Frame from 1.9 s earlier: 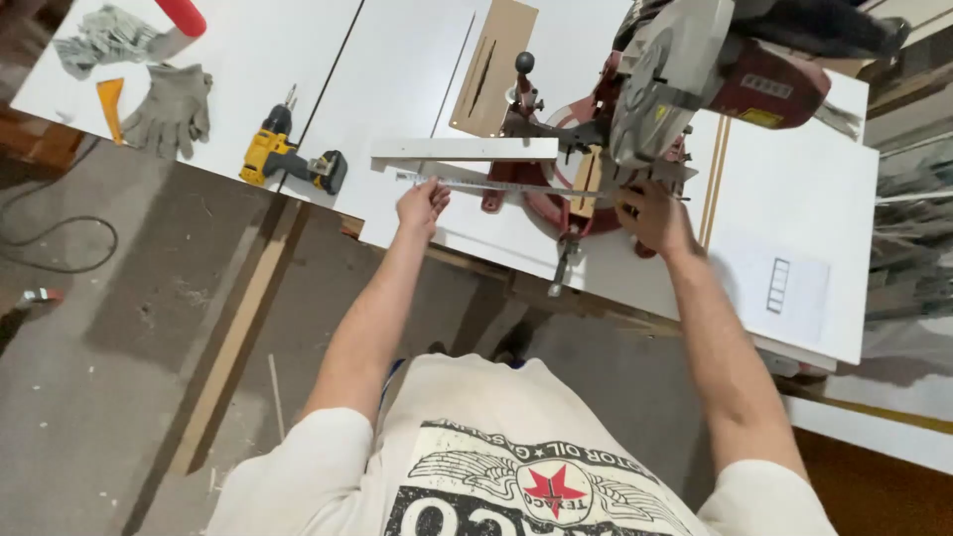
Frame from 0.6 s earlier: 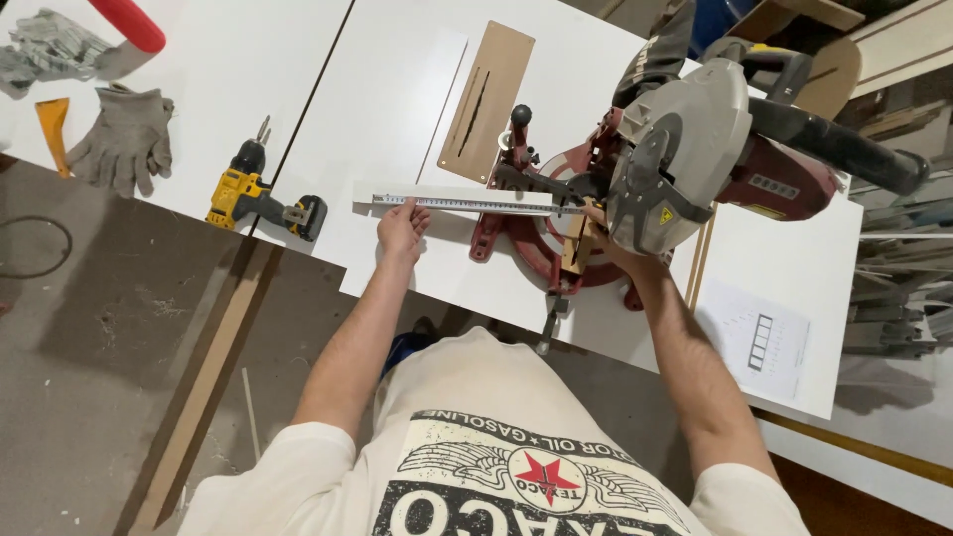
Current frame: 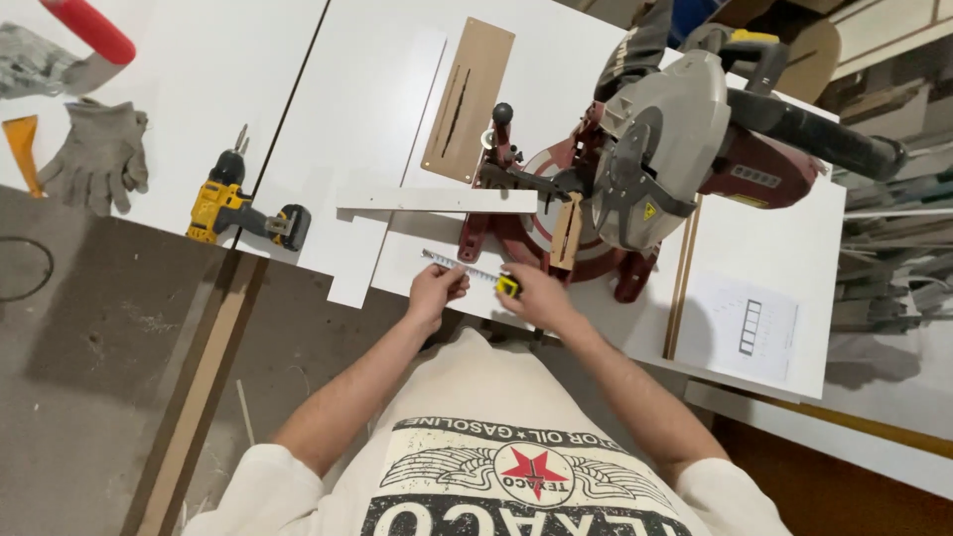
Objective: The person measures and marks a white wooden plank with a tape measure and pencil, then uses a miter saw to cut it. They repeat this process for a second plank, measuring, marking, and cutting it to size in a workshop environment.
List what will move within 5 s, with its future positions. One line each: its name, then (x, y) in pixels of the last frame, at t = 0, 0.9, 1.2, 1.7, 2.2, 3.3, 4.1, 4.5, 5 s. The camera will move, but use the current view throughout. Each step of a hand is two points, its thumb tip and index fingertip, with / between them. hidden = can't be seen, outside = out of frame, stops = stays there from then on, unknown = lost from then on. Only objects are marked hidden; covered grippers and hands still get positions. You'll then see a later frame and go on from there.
yellow and black tape measure: (508, 284) (419, 257) (421, 262) (425, 270) stops
white plank with small holes: (436, 199) (438, 202) (422, 220) (362, 173) (478, 239) (536, 216) (537, 207) (541, 201) (537, 198)
left hand: (462, 267)/(457, 272) (423, 258)/(406, 247) (407, 207)/(430, 214) (411, 223)/(384, 201) (412, 294)/(424, 244) (461, 213)/(460, 174) (443, 194)/(436, 174) (445, 185)/(437, 169) (424, 303)/(423, 253)
right hand: (496, 298)/(499, 269) (517, 207)/(522, 209) (475, 241)/(488, 237) (484, 278)/(488, 262) (490, 249)/(488, 261) (571, 240)/(564, 254) (629, 237)/(625, 241) (630, 233)/(628, 234) (511, 291)/(514, 290)

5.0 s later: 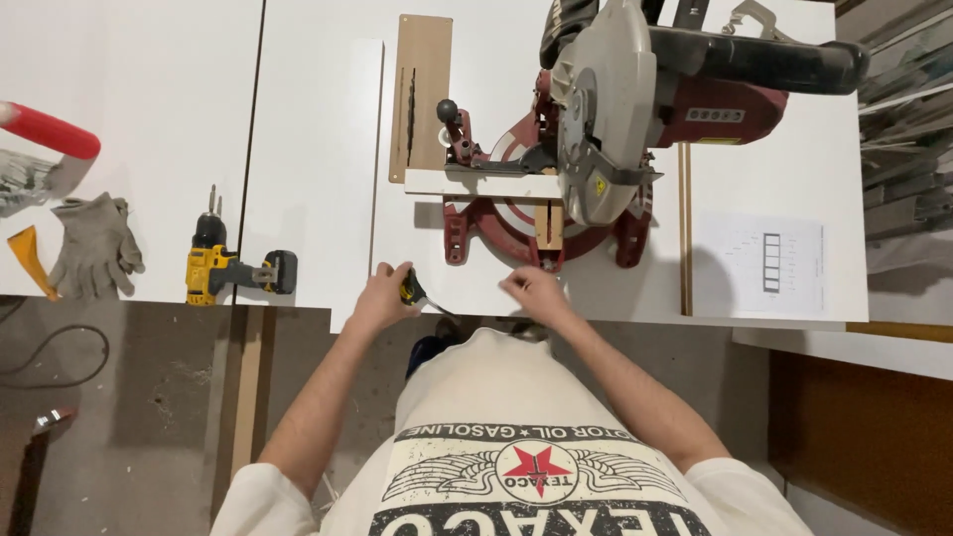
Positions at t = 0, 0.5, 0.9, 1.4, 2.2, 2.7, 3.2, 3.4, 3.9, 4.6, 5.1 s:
yellow and black tape measure: (410, 287) (471, 283) (570, 233) (602, 203) (586, 211) (588, 211) (556, 209) (514, 222) (459, 272) (536, 315) (428, 288)
white plank with small holes: (506, 185) (506, 185) (506, 185) (496, 187) (444, 198) (443, 200) (441, 199) (449, 202) (451, 206) (451, 215) (383, 352)
left hand: (419, 316)/(408, 267) (459, 279)/(459, 268) (412, 199)/(404, 197) (400, 177)/(390, 174) (341, 188)/(332, 187) (342, 191)/(337, 194) (338, 193)/(334, 194) (346, 201)/(342, 202) (413, 265)/(407, 263) (439, 233)/(439, 206) (382, 374)/(383, 353)
right hand: (501, 286)/(504, 283) (460, 296)/(461, 260) (557, 243)/(561, 220) (572, 199)/(585, 183) (603, 273)/(604, 253) (569, 232)/(567, 214) (538, 223)/(532, 209) (497, 229)/(493, 218) (444, 279)/(440, 265) (523, 312)/(527, 298) (429, 310)/(419, 281)

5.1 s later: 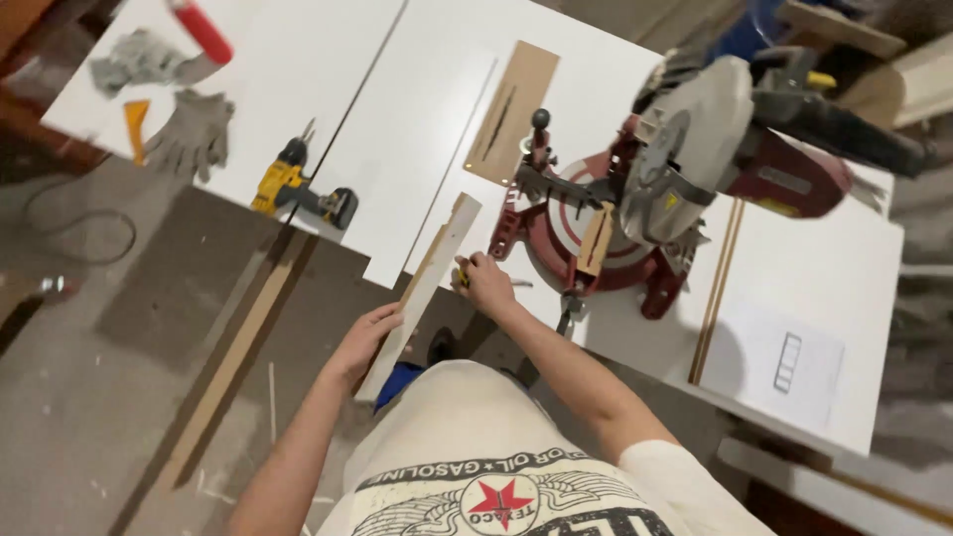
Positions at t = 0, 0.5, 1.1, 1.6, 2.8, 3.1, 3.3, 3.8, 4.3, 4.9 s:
yellow and black tape measure: (463, 272) (461, 247) (461, 247) (461, 247) (461, 247) (461, 247) hidden hidden hidden hidden
white plank with small holes: (420, 295) (302, 446) (190, 425) outside outside outside outside outside outside outside
left hand: (408, 318)/(412, 304) (305, 476)/(314, 455) (193, 454)/(212, 440) outside/(20, 507) outside outside outside outside outside outside
right hand: (459, 291)/(459, 261) (474, 207)/(479, 202) (338, 338)/(330, 339) (89, 497)/(94, 518) outside outside outside outside outside outside

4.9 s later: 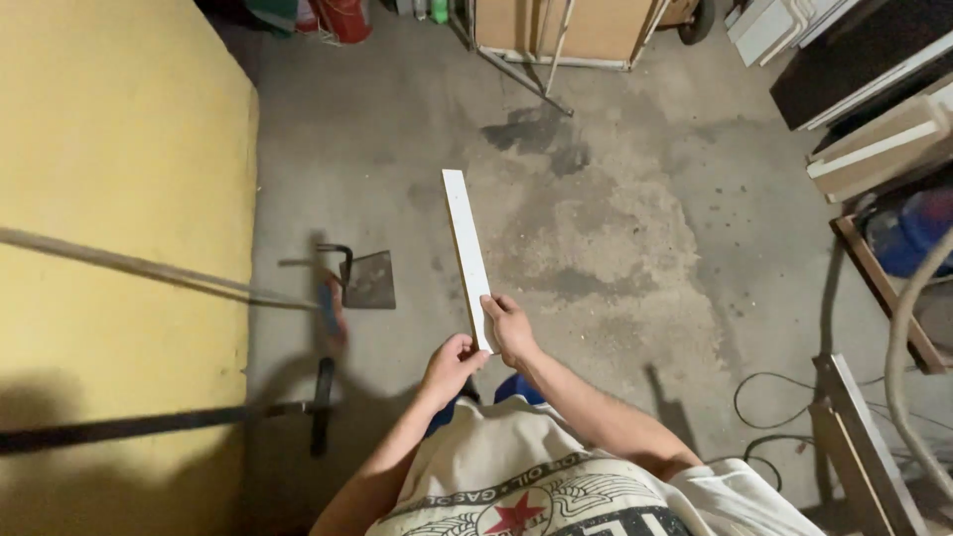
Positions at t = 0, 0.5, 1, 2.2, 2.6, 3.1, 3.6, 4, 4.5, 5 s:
white plank with small holes: (468, 261) (414, 45) outside outside hidden hidden hidden hidden hidden hidden
left hand: (487, 353)/(480, 347) (414, 108)/(410, 116) outside outside outside outside outside outside outside outside
right hand: (484, 297)/(482, 298) (415, 72)/(418, 78) outside outside outside outside outside outside outside outside

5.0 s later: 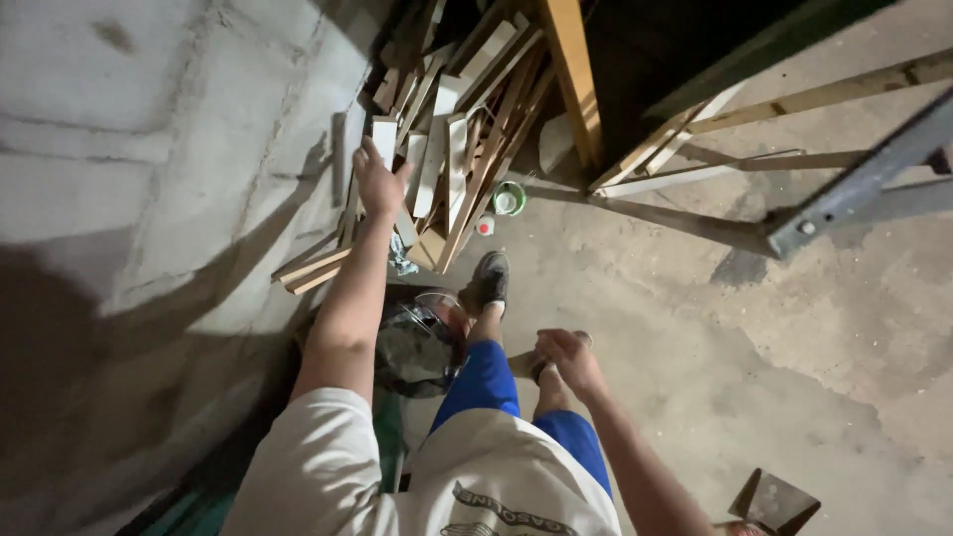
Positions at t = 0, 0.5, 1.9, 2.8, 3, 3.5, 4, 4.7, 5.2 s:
short white plank: (387, 161) (370, 174) stops
white plank with brown edges: hidden hidden (593, 290) (588, 311) (584, 310) (567, 294) (565, 287) (575, 301) (575, 301)
white plank with brown edges: hidden hidden hidden (456, 143) (454, 147) (419, 175) (543, 293) (561, 304) (560, 305)
left hand: (416, 166)/(366, 138) (444, 157)/(447, 161) (573, 250)/(568, 236) (461, 158)/(451, 149) (451, 155)/(449, 157) (388, 142)/(383, 135) (524, 230)/(512, 228) (446, 135)/(442, 140) (444, 108)/(434, 96)
right hand: (542, 336)/(540, 329) (532, 321)/(524, 325) (592, 322)/(570, 311) (594, 307)/(586, 324) (588, 305)/(582, 323) (574, 300)/(568, 300) (570, 294)/(562, 292) (580, 297)/(567, 314) (581, 299)/(565, 317)

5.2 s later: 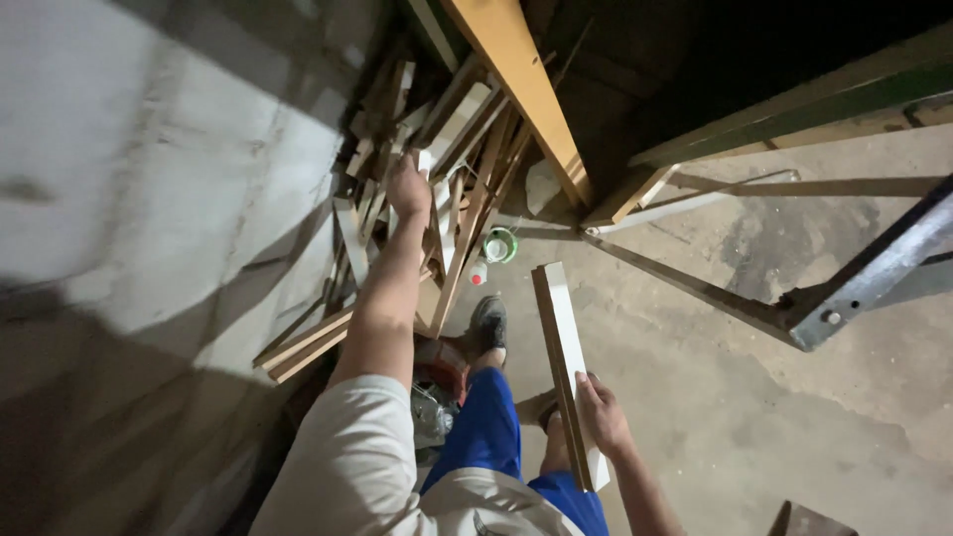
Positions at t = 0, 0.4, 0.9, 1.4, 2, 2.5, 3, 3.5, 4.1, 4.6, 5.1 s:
white plank with brown edges: (576, 375) (601, 392) outside outside outside outside outside outside outside outside outside
white plank with brown edges: (561, 380) (586, 401) outside outside outside outside outside outside outside outside outside
white plank with brown edges: (421, 179) (392, 222) (731, 443) outside outside outside outside outside outside outside outside
left hand: (424, 169)/(412, 157) (351, 224)/(353, 204) outside outside outside outside outside outside outside outside outside
right hand: (583, 374)/(567, 391) (609, 394)/(596, 405) outside outside outside outside outside outside outside outside outside

